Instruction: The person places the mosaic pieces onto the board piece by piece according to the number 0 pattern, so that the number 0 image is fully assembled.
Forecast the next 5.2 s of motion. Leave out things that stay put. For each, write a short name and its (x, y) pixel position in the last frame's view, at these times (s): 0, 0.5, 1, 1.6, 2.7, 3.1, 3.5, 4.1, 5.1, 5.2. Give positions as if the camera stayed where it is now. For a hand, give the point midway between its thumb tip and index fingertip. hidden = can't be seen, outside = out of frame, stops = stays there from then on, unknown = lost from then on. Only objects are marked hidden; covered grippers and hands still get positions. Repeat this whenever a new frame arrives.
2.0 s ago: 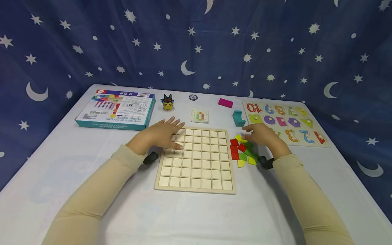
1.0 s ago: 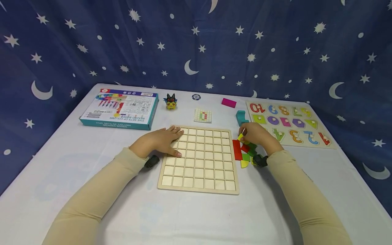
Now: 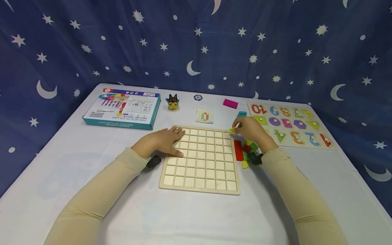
yellow quarter-circle tile: (232, 131) (219, 127) (208, 130) (194, 137) stops
yellow quarter-circle tile: (249, 142) (249, 142) (249, 142) (249, 142) (249, 142) (248, 142) (248, 142) (244, 141) (226, 132) (224, 134)
right hand: (232, 130) (220, 128) (209, 129) (195, 136) (225, 135) (243, 140) (248, 144) (245, 141) (224, 131) (222, 131)

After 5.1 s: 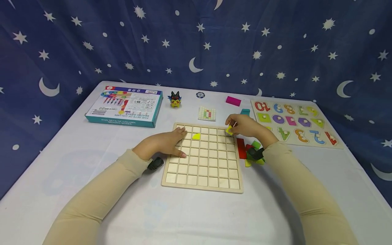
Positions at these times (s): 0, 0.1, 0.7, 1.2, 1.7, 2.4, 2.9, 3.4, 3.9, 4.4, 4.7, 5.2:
yellow quarter-circle tile: (229, 130) (226, 132) (214, 137) stops
red square tile: (241, 142) (241, 142) (241, 142) (241, 142) (241, 142) (241, 140) (241, 140) (239, 138) (214, 136) (205, 137) stops
right hand: (227, 129) (224, 129) (211, 135) (210, 137) (217, 133) (239, 141) (240, 141) (239, 136) (214, 133) (203, 134) (203, 135) (221, 138)

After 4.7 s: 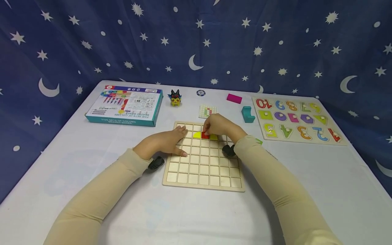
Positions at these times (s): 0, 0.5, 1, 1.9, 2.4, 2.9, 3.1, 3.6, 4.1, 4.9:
red square tile: (243, 147) (243, 147) (243, 145) (244, 144) (233, 141) (217, 143) (214, 144) stops
right hand: (204, 134) (222, 136) (241, 145) (242, 141) (231, 138) (216, 140) (213, 141) (218, 141) (245, 145) (248, 148)

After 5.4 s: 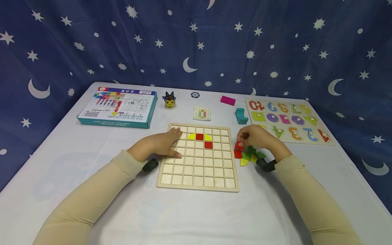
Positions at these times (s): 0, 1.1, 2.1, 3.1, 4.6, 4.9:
red square tile: (239, 146) (209, 153) stops
red square tile: (238, 154) (238, 154) (238, 155) (238, 154) (209, 161) (209, 161)
right hand: (238, 145) (206, 151) (235, 152) (238, 152) (208, 158) (207, 160)

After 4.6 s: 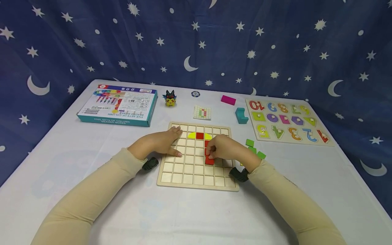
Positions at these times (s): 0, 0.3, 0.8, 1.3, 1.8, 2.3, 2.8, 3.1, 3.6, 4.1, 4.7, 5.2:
yellow quarter-circle tile: (244, 162) (244, 162) (244, 162) (244, 162) (243, 162) (241, 162) (240, 160) (233, 160) (214, 166) (208, 169) stops
right hand: (208, 157) (207, 159) (213, 154) (236, 155) (241, 161) (240, 163) (239, 159) (232, 159) (212, 164) (205, 168) (208, 165) (236, 154)

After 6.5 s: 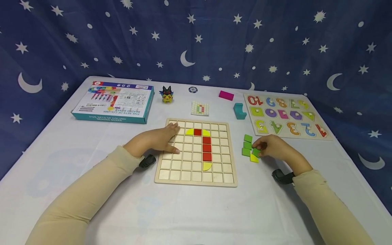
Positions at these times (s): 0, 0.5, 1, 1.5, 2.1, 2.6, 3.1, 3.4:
green square tile: (256, 152) (255, 153) (243, 148) (218, 156) (198, 164) stops
right hand: (255, 152) (254, 153) (244, 147) (218, 153) (196, 162) (195, 162) (223, 155) (244, 158)

